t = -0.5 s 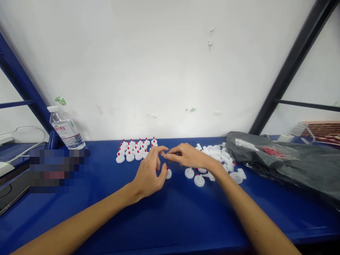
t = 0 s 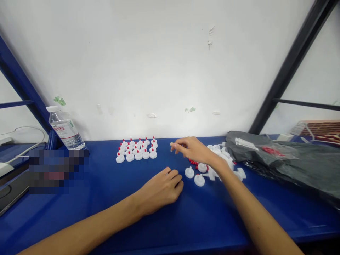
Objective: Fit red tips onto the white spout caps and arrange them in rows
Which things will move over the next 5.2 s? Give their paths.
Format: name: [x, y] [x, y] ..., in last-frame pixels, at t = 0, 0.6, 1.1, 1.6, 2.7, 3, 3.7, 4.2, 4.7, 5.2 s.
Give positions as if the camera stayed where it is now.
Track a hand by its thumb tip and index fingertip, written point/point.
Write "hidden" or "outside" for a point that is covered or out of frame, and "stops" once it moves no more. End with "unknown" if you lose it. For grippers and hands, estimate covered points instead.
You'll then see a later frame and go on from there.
white spout cap: [158, 168] [148, 163] [137, 162] [118, 166] stops
white spout cap: [190, 172] [190, 172] [190, 172] [190, 172] [190, 172] [190, 172] [170, 161] [170, 163] [172, 166] [171, 168]
left hand: [176, 184]/[179, 184] [164, 172]/[163, 173] [157, 167]/[151, 167] [154, 168]/[142, 156] [171, 175]/[177, 170] [180, 185]/[190, 171] [168, 169]/[176, 164] [168, 169]/[178, 164] [169, 169]/[178, 166] [170, 169]/[177, 167]
right hand: [172, 144]/[172, 153] [172, 145]/[172, 152] [171, 146]/[172, 154] [174, 145]/[175, 152] [191, 155]/[190, 156] [188, 153]/[187, 154] [179, 152]/[176, 153] [175, 157]/[172, 158] [170, 159]/[168, 162] [169, 161]/[170, 165]

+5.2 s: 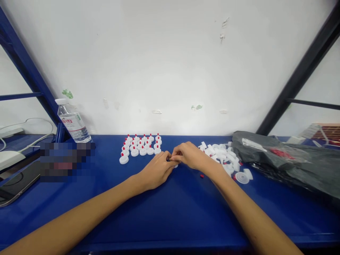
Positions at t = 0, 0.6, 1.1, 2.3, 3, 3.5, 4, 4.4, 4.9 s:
white spout cap: [175, 165] [156, 161] [137, 157] stops
white spout cap: [204, 178] [204, 178] [204, 178] [204, 178] [198, 162] [195, 147] [180, 157] [176, 160] [174, 162]
small red tip: [202, 176] [202, 176] [202, 176] [202, 176] [202, 176] [200, 172] [169, 158] stops
left hand: [174, 166]/[181, 164] [177, 170]/[184, 164] [182, 177]/[188, 166] [157, 161]/[146, 164] [194, 180]/[198, 176] [198, 172]/[200, 171] [170, 161]/[169, 159] [169, 161]/[170, 160] [172, 161]/[173, 160]
right hand: [173, 158]/[174, 162] [171, 159]/[172, 162] [180, 135]/[181, 146] [179, 140]/[182, 149] [197, 167]/[190, 157] [194, 151]/[190, 145] [180, 162]/[175, 154] [176, 166]/[170, 155] [174, 168]/[167, 155]

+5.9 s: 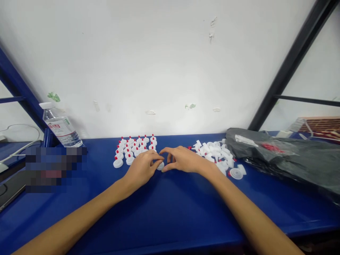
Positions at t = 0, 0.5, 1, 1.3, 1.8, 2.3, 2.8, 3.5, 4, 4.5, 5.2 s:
white spout cap: [160, 166] [139, 159] [135, 159] stops
white spout cap: hidden hidden hidden [198, 156] [193, 141] [191, 140] [181, 147] [178, 151] [174, 156] [173, 155] [161, 166]
small red tip: hidden hidden hidden hidden hidden hidden [178, 160] [173, 156] [170, 153] [171, 149] hidden
left hand: [161, 161]/[165, 162] [138, 154]/[141, 155] [145, 153]/[145, 151] [171, 167]/[174, 164] [192, 156]/[194, 152] [188, 157]/[190, 158] [173, 162]/[176, 157] [171, 155]/[170, 155] [170, 154]/[171, 153] [170, 153]/[172, 149] [159, 161]/[162, 163]
right hand: [162, 171]/[159, 157] [168, 155]/[168, 150] [194, 149]/[196, 149] [198, 154]/[200, 154] [194, 134]/[198, 139] [191, 135]/[194, 138] [182, 142]/[185, 145] [170, 141]/[173, 144] [167, 145]/[168, 148] [169, 141]/[163, 145] [174, 139]/[170, 139]

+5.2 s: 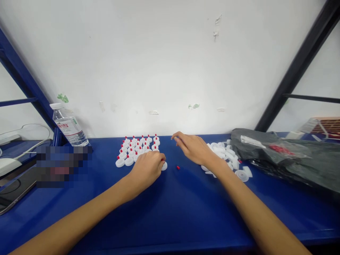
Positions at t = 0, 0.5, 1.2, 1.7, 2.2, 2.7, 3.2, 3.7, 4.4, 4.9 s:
white spout cap: [164, 166] [147, 162] [144, 158] stops
white spout cap: hidden hidden hidden hidden [205, 166] [205, 166] [205, 166] [205, 166] [205, 166] [196, 148]
small red tip: [178, 168] [178, 168] [178, 168] [178, 168] [178, 168] hidden hidden hidden hidden [174, 162]
left hand: [162, 160]/[165, 163] [145, 157]/[148, 160] [143, 155]/[144, 156] [149, 145]/[144, 148] [113, 128]/[121, 128] [114, 133]/[120, 130] [116, 133]/[121, 130] [111, 132]/[119, 128] [182, 172]/[186, 164] [178, 164]/[177, 165]
right hand: [177, 139]/[173, 139] [176, 140]/[173, 140] [175, 142]/[173, 144] [175, 142]/[173, 144] [161, 130]/[158, 131] [147, 135]/[150, 133] unknown

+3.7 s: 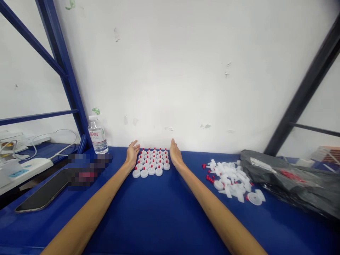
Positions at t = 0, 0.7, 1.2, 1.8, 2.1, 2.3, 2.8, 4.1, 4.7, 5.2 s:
white spout cap: [218, 185] [218, 185] [209, 166] [196, 174] [195, 174] [195, 171] [192, 174] [172, 172] [170, 171] [167, 170]
small red tip: hidden hidden [189, 177] [185, 170] [188, 171] [189, 170] hidden hidden hidden [167, 165]
left hand: [132, 143]/[138, 140] [197, 188]/[200, 181] [194, 180]/[193, 180] [191, 171]/[188, 170] [192, 173]/[190, 173] [192, 172]/[189, 171] [189, 172]/[189, 173] [173, 165]/[175, 169] [174, 164]/[176, 164] [186, 181]/[191, 181]
right hand: [173, 139]/[170, 141] [222, 181]/[216, 176] [210, 160]/[212, 165] [190, 163]/[187, 164] [189, 163]/[184, 162] [190, 160]/[186, 160] [185, 163]/[181, 159] [198, 150]/[190, 151] [203, 157]/[203, 159] [217, 173]/[218, 168]

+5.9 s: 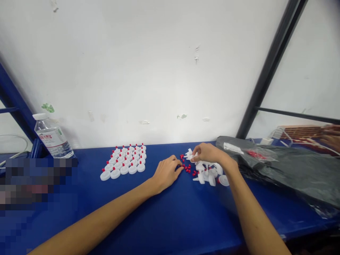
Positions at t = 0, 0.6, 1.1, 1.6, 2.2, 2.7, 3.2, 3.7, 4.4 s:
white spout cap: [193, 157] [177, 153] [156, 165] [155, 167] [153, 170] [150, 173] [148, 186] [108, 193] [117, 174]
small red tip: [183, 166] [161, 172] [150, 169] [149, 170] [149, 171] hidden hidden hidden hidden
left hand: [183, 168]/[183, 166] [160, 175]/[164, 173] [150, 172]/[154, 171] [149, 172]/[154, 170] [147, 170]/[153, 169] [149, 167]/[154, 165] [149, 181]/[154, 182] [114, 187]/[113, 190] [123, 176]/[124, 169]
right hand: [192, 161]/[193, 157] [176, 152]/[177, 153] [155, 161]/[155, 162] [153, 165]/[154, 165] [153, 169]/[152, 168] [150, 173]/[149, 172] [154, 175]/[154, 172] [159, 172]/[156, 173] [187, 143]/[186, 143]

